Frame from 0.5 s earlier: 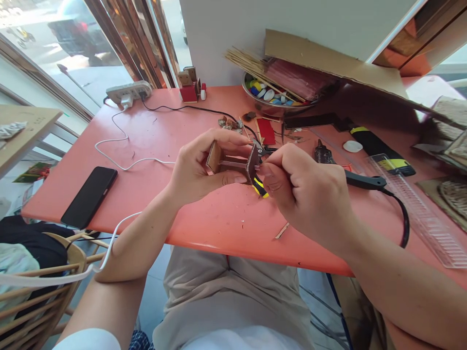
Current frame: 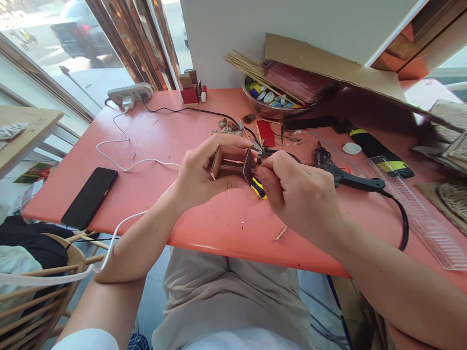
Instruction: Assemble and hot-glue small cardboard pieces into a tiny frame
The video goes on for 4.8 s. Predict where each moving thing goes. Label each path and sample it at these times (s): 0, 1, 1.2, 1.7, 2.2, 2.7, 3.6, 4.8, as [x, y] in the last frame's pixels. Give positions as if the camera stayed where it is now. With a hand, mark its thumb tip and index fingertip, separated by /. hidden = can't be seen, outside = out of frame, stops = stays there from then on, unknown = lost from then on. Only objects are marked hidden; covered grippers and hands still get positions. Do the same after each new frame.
thin translucent pink straw: [234, 162] [235, 166] [234, 163] [232, 162] [234, 164] [250, 153] hidden hidden
small folded cardboard frame: [232, 166] [234, 171] [233, 166] [232, 166] [232, 168] [251, 159] [251, 154] [257, 164]
left hand: [255, 190]/[246, 147] [264, 200]/[248, 159] [261, 196]/[247, 153] [259, 195]/[247, 155] [258, 194]/[253, 153] [245, 167]/[253, 147] [254, 170]/[250, 141] [257, 182]/[258, 154]
right hand: [253, 167]/[261, 183] [243, 171]/[262, 190] [248, 170]/[259, 180] [241, 167]/[252, 182] [243, 170]/[258, 188] [261, 162]/[273, 180] [252, 154]/[241, 154] [250, 166]/[257, 182]

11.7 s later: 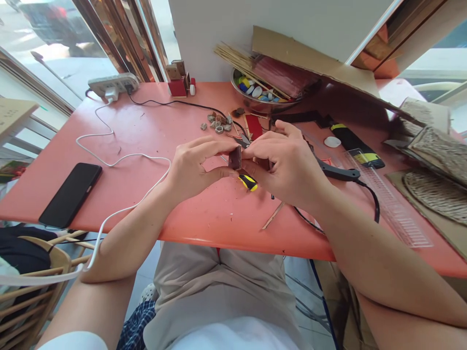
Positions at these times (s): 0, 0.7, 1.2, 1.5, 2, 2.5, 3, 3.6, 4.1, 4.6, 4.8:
thin translucent pink straw: hidden hidden hidden hidden hidden [236, 155] [225, 156] hidden hidden [237, 150] [232, 148]
small folded cardboard frame: [241, 160] [235, 155] [240, 163] [237, 159] [238, 162] [235, 158] [235, 157] [234, 159] [239, 164] [236, 153] [232, 151]
left hand: [245, 176]/[238, 152] [250, 170]/[238, 156] [248, 178]/[238, 158] [250, 175]/[237, 161] [244, 173]/[240, 156] [242, 171]/[237, 152] [242, 168]/[236, 150] [242, 170]/[237, 157] [246, 173]/[239, 160] [237, 161]/[227, 145] [232, 158]/[224, 143]
right hand: [236, 157]/[229, 168] [237, 157]/[237, 173] [238, 161]/[237, 174] [236, 162]/[236, 178] [237, 157]/[237, 170] [239, 155]/[233, 171] [235, 155]/[233, 167] [237, 154]/[233, 173] [236, 163]/[233, 175] [233, 155]/[229, 133] [232, 157]/[229, 142]

